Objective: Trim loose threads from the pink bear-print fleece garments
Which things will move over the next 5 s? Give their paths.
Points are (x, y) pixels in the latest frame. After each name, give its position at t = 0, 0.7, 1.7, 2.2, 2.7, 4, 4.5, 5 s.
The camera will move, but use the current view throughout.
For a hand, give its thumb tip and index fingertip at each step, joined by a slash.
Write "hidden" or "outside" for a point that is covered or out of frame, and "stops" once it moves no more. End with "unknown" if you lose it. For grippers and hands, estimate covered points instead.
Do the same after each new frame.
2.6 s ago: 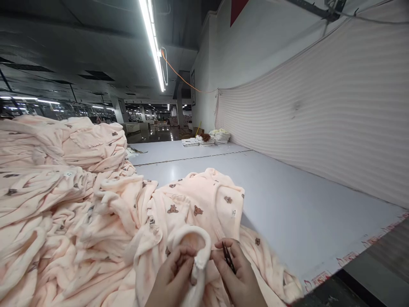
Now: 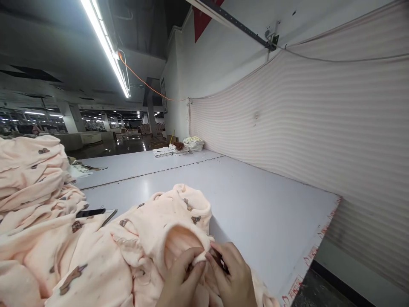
black thread snips: (219, 259) (212, 261) (215, 264) (202, 256) (216, 231) (184, 258) (197, 264) (208, 269)
pink bear-print fleece top: (173, 256) (167, 262) (160, 294) hidden hidden hidden hidden hidden
pink bear-print fleece top: (189, 205) (189, 205) (189, 205) (167, 251) (175, 246) outside hidden hidden
pink bear-print fleece top: hidden hidden hidden hidden hidden (161, 225) (161, 251) (167, 238)
left hand: (204, 259)/(207, 255) (199, 265)/(204, 260) (158, 300)/outside (154, 285)/(167, 274) (196, 281)/(197, 279) unknown
right hand: (210, 257)/(208, 253) (211, 264)/(206, 253) (202, 254)/(200, 252) (190, 257)/(188, 253) (213, 227)/(212, 228) (176, 255)/(174, 250) (185, 236)/(182, 229) (199, 263)/(194, 258)

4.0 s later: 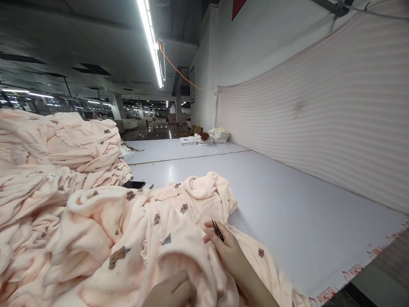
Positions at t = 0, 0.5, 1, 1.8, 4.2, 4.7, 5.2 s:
black thread snips: (218, 231) (228, 239) (238, 247) (245, 225) (266, 260) (259, 255) (242, 253)
pink bear-print fleece top: (198, 200) (196, 222) (202, 213) (207, 227) (218, 258) (217, 260) (209, 260)
right hand: (212, 227)/(208, 224) (216, 215)/(212, 209) (231, 240)/(224, 235) (234, 224)/(231, 226) (251, 253)/(250, 253) (244, 248)/(246, 244) (229, 260)/(223, 240)

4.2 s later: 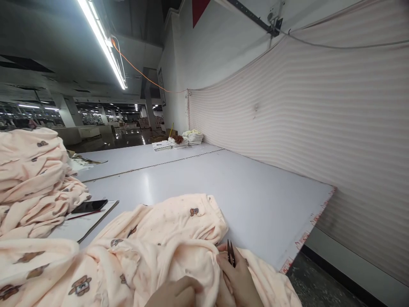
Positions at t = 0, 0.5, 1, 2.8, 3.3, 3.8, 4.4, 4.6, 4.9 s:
black thread snips: (231, 254) (220, 253) (202, 258) (223, 261) (214, 240) (196, 272) (205, 268) (197, 302) (184, 275)
pink bear-print fleece top: (182, 269) (175, 274) (166, 277) hidden hidden hidden hidden hidden hidden
pink bear-print fleece pants: (185, 219) (185, 219) (185, 219) (193, 250) (182, 258) (173, 268) (173, 276) (169, 276) (170, 271)
right hand: (217, 252)/(217, 252) (206, 251)/(210, 246) (190, 269)/(184, 250) (209, 265)/(201, 254) (210, 237)/(211, 236) (200, 274)/(191, 259) (197, 275)/(195, 265) outside/(184, 292) (184, 282)/(178, 267)

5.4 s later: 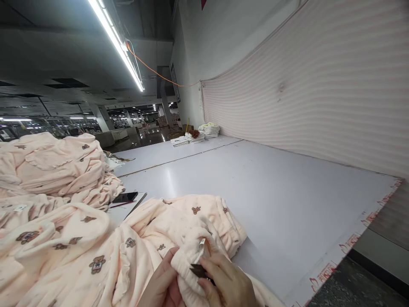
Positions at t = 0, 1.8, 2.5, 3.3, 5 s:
black thread snips: (201, 272) (243, 221) (247, 240) (232, 231) (213, 261)
pink bear-print fleece pants: hidden (202, 226) (207, 241) (192, 250) (189, 256)
left hand: (184, 256)/(186, 242) (191, 268)/(186, 251) (206, 243)/(212, 240) (184, 248)/(191, 256) (183, 251)/(176, 242)
right hand: (206, 278)/(201, 260) (237, 218)/(236, 218) (239, 237)/(238, 231) (238, 231)/(235, 229) (205, 271)/(200, 253)

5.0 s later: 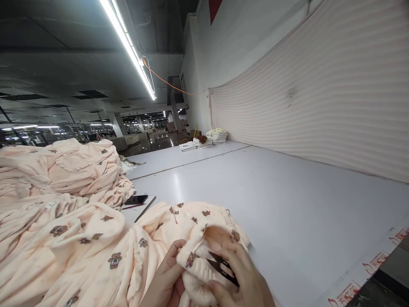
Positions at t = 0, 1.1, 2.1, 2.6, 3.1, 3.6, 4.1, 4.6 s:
black thread snips: (222, 267) (220, 291) (229, 269) (252, 248) (260, 268) (221, 266) (219, 264) (226, 262)
pink bear-print fleece pants: hidden hidden hidden (208, 245) (215, 249) (204, 258) (200, 260) (202, 263)
left hand: (193, 254)/(186, 245) (200, 242)/(191, 234) (190, 256)/(194, 248) unknown
right hand: (214, 277)/(209, 257) (210, 283)/(216, 277) (227, 264)/(223, 259) (239, 243)/(235, 236) (248, 256)/(248, 247) (220, 269)/(217, 256) (218, 267)/(213, 258) (221, 258)/(219, 249)

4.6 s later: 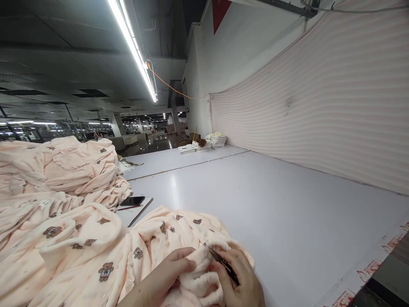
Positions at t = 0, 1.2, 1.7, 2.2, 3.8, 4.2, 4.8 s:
black thread snips: (224, 265) (212, 260) (226, 286) (234, 285) (242, 290) (243, 277) (213, 267)
pink bear-print fleece pants: (199, 266) (189, 258) (190, 265) (197, 283) hidden hidden hidden
pink bear-print fleece pants: hidden hidden hidden hidden (199, 247) (205, 267) (199, 272)
left hand: (199, 267)/(201, 257) (183, 272)/(184, 258) (174, 241)/(186, 240) (193, 256)/(189, 244) (225, 287)/(221, 269) (198, 290)/(206, 285) (205, 263)/(211, 256)
right hand: (219, 261)/(217, 252) (208, 261)/(200, 250) (217, 272)/(214, 268) (219, 294)/(218, 276) (240, 297)/(225, 264) (235, 275)/(229, 257) (217, 275)/(211, 260)

